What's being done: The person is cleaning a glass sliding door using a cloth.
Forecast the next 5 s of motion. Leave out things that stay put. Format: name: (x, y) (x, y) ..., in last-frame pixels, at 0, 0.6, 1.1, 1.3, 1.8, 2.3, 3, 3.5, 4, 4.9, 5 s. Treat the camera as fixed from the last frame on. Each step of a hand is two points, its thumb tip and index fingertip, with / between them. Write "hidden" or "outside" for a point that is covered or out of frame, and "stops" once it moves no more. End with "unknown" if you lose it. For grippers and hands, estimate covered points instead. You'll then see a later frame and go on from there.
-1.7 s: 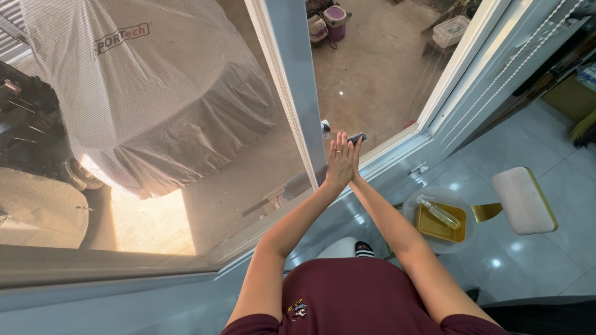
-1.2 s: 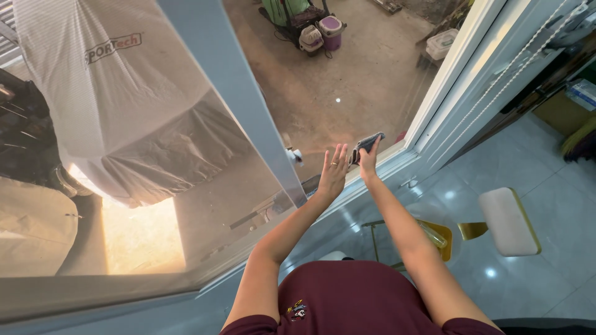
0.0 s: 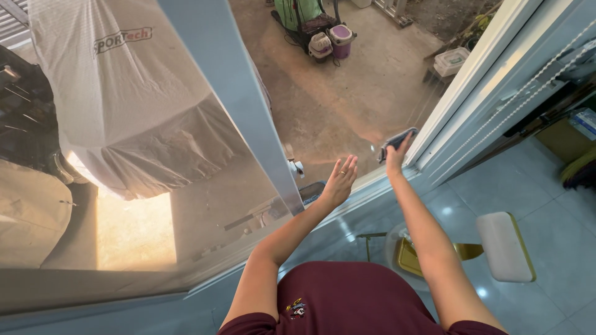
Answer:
grey-blue cleaning cloth: (397, 142) (352, 161) (339, 170) (345, 170) (380, 168) (413, 162) (379, 180) (335, 190) (326, 188) (386, 158) (391, 156)
left hand: (347, 181)/(355, 165) (334, 190)/(335, 169) (326, 204)/(323, 181) (327, 199)/(329, 177) (331, 207)/(340, 187) (340, 212)/(349, 194) (349, 217)/(354, 197) (328, 229)/(323, 207) (322, 230)/(318, 206) (335, 207)/(340, 188) (337, 206)/(343, 187)
right hand: (389, 146)/(413, 130) (341, 169)/(366, 151) (323, 175)/(352, 160) (330, 174)/(358, 159) (370, 171)/(395, 154) (403, 164)/(429, 147) (368, 185)/(393, 167) (326, 197)/(349, 180) (318, 191)/(343, 175) (375, 162)/(402, 145) (380, 160)/(406, 142)

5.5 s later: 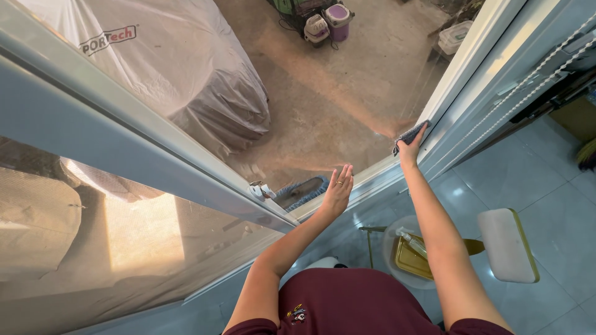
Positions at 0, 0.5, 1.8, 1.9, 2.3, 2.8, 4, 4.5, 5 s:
grey-blue cleaning cloth: (411, 135) (369, 158) (341, 173) (347, 171) (376, 157) (405, 143) (329, 183) (332, 186) (358, 186)
left hand: (344, 191)/(350, 174) (339, 191)/(346, 174) (331, 204)/(331, 183) (334, 204)/(335, 183) (340, 201)/(345, 182) (343, 199)/(348, 181) (324, 213)/(319, 195) (324, 214)/(323, 195) (336, 216)/(338, 201)
right hand: (399, 140)/(427, 120) (359, 162)/(386, 144) (332, 175)/(355, 167) (336, 173)/(360, 163) (366, 160)/(393, 144) (391, 147)/(421, 127) (315, 186)/(341, 174) (320, 187)/(343, 180) (351, 185)/(373, 174)

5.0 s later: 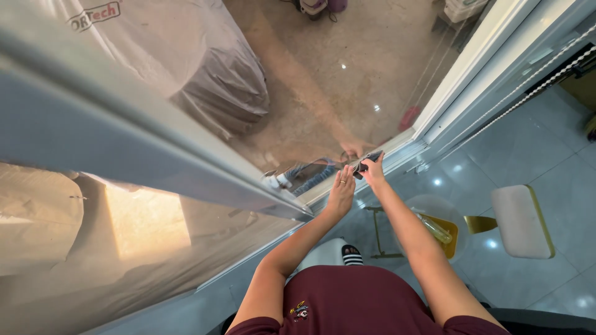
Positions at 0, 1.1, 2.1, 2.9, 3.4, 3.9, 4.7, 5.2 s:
grey-blue cleaning cloth: (369, 161) (378, 163) (323, 200) (379, 165) (408, 143) (433, 124) (491, 60) (481, 55)
left hand: (349, 190)/(351, 175) (355, 189)/(357, 175) (339, 211)/(341, 193) (363, 196)/(367, 179) (378, 182)/(383, 167) (393, 176)/(399, 161) (424, 145)/(432, 124) (414, 142)/(421, 121)
right hand: (362, 160)/(383, 148) (375, 161)/(392, 148) (328, 188)/(328, 189) (377, 161)/(381, 147) (404, 142)/(412, 126) (427, 124)/(439, 107) (474, 71)/(506, 50) (465, 72)/(494, 49)

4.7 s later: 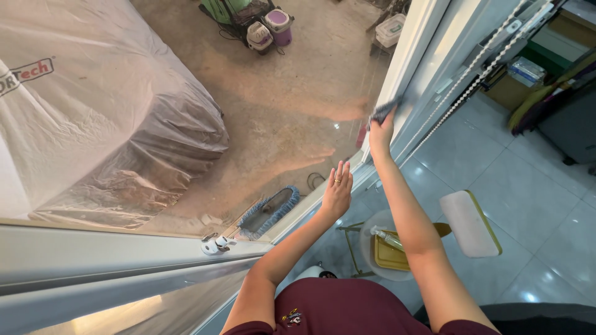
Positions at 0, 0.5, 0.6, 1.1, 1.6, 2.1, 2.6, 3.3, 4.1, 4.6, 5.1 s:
grey-blue cleaning cloth: (386, 110) (373, 109) (367, 101) (264, 188) (213, 188) (221, 163) (198, 132) (223, 205) (171, 130) (155, 117) outside
left hand: (346, 192)/(348, 172) (335, 192)/(336, 173) (336, 191)/(336, 173) (274, 231)/(277, 223) (219, 259)/(218, 250) (231, 245)/(229, 236) (229, 221)/(217, 205) (219, 243)/(196, 227) (219, 218)/(202, 202) (196, 187)/(158, 157) (118, 136)/(23, 76)
right hand: (374, 120)/(395, 100) (365, 124)/(382, 104) (360, 118)/(377, 94) (273, 202)/(267, 180) (209, 228)/(200, 204) (216, 188)/(204, 181) (193, 168)/(179, 150) (246, 199)/(240, 169) (172, 160)/(162, 127) (165, 149)/(149, 118) (79, 77)/outside

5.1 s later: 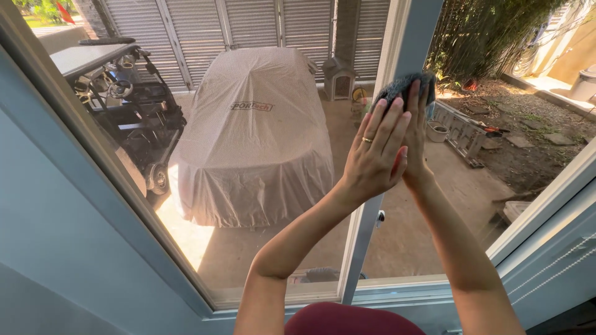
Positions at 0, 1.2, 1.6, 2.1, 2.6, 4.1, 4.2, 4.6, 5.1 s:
grey-blue cleaning cloth: (406, 91) (421, 31) (415, 58) (435, 5) outside hidden hidden outside (447, 13)
left hand: (404, 147)/(404, 111) (401, 101)/(404, 63) (403, 111)/(403, 71) (423, 58)/(423, 8) (420, 44)/outside outside outside (423, 21)/outside (412, 62)/(428, 18)
right hand: (381, 124)/(400, 93) (398, 77)/(415, 33) (389, 97)/(408, 61) (400, 50)/(424, 2) (429, 33)/outside unknown

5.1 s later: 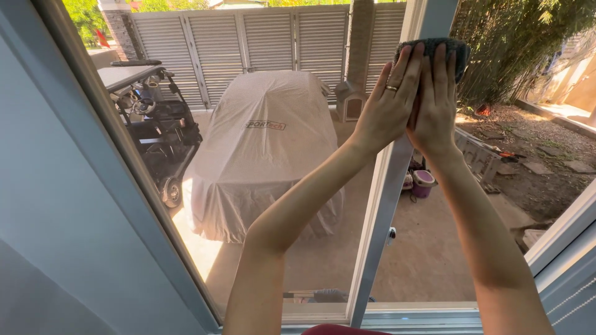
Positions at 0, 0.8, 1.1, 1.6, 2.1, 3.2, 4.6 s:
grey-blue cleaning cloth: (433, 52) outside outside outside outside outside outside
left hand: (406, 92)/(417, 56) (418, 24)/outside (406, 18)/outside (384, 12)/outside (383, 11)/outside (352, 12)/outside (405, 14)/outside
right hand: (409, 88)/(426, 55) (414, 19)/outside (412, 8)/outside (396, 3)/outside (386, 0)/outside outside (403, 4)/outside

